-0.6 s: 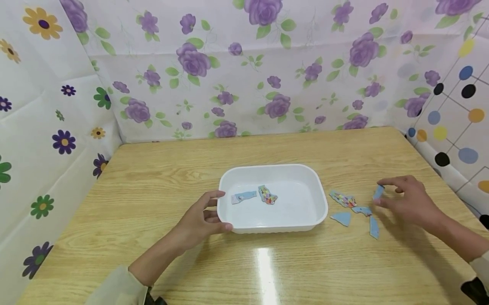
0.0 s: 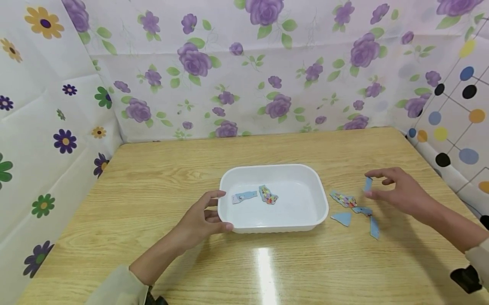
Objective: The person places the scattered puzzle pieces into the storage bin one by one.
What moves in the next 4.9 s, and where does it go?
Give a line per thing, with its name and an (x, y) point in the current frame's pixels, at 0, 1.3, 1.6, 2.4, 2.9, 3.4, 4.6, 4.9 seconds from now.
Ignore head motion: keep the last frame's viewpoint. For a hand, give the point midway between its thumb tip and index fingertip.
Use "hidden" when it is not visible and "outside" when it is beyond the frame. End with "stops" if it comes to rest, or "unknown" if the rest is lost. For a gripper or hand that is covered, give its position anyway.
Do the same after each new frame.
narrow light blue puzzle piece: (368, 185) (332, 168) (319, 168) (292, 178) (286, 185) (286, 197) stops
right hand: (359, 182) (324, 166) (312, 168) (286, 178) (280, 185) (281, 181) (317, 178) (331, 180)

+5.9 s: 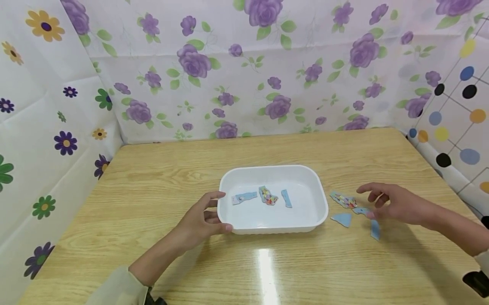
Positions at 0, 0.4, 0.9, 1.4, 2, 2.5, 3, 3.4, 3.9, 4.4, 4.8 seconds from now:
long tapered light blue puzzle piece: (375, 230) (375, 230) (375, 230) (375, 230) (375, 227) (375, 228) (375, 227) (374, 228) (373, 219) (367, 207) (358, 196)
right hand: (355, 201) (357, 203) (362, 212) (367, 225) (367, 226) (367, 227) (366, 226) (365, 226) (365, 217) (359, 204) (350, 194)

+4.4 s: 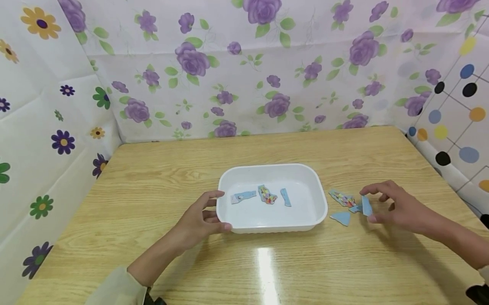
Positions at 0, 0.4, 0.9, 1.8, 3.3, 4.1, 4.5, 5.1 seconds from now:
long tapered light blue puzzle piece: (367, 206) (358, 195) (350, 181) (318, 179) (300, 188) (298, 200) stops
right hand: (359, 203) (350, 193) (341, 181) (311, 177) (294, 186) (294, 181) (305, 175) (324, 175)

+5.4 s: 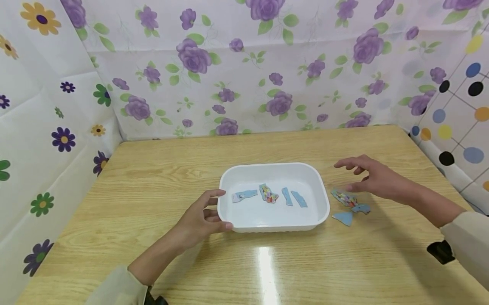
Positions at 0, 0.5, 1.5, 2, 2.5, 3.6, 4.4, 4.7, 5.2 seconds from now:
multicolored patterned puzzle piece: (345, 198) (345, 198) (342, 196) (342, 195) (340, 195) (340, 186) (338, 168) (331, 167) (321, 165)
right hand: (334, 176) (343, 183) (334, 195) (335, 194) (334, 195) (333, 185) (331, 168) (324, 166) (315, 165)

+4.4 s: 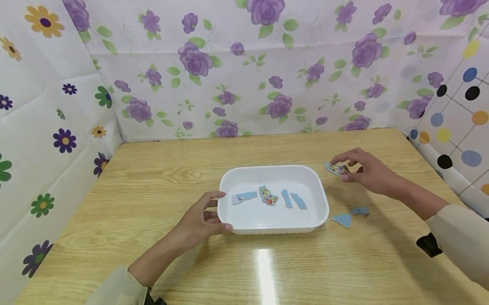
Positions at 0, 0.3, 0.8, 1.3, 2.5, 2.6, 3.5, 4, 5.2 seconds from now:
multicolored patterned puzzle piece: (337, 169) (331, 169) (321, 167) (302, 173) (268, 183) (264, 187) (243, 220) stops
right hand: (330, 170) (323, 168) (314, 167) (298, 173) (264, 185) (260, 189) (240, 213) (244, 207) (274, 187)

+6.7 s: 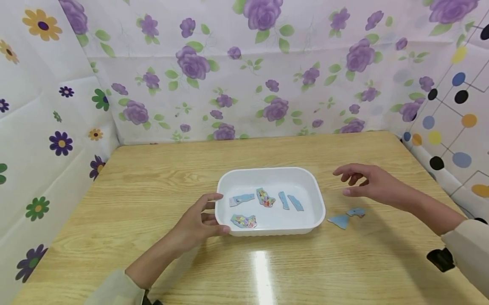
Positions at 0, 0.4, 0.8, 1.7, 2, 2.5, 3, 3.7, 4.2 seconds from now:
small notched light blue puzzle piece: (357, 212) (357, 212) (357, 212) (357, 212) (356, 212) (354, 210) (354, 214) (354, 211) (355, 198)
right hand: (332, 182) (345, 188) (348, 198) (354, 211) (353, 211) (352, 211) (349, 210) (351, 212) (353, 198)

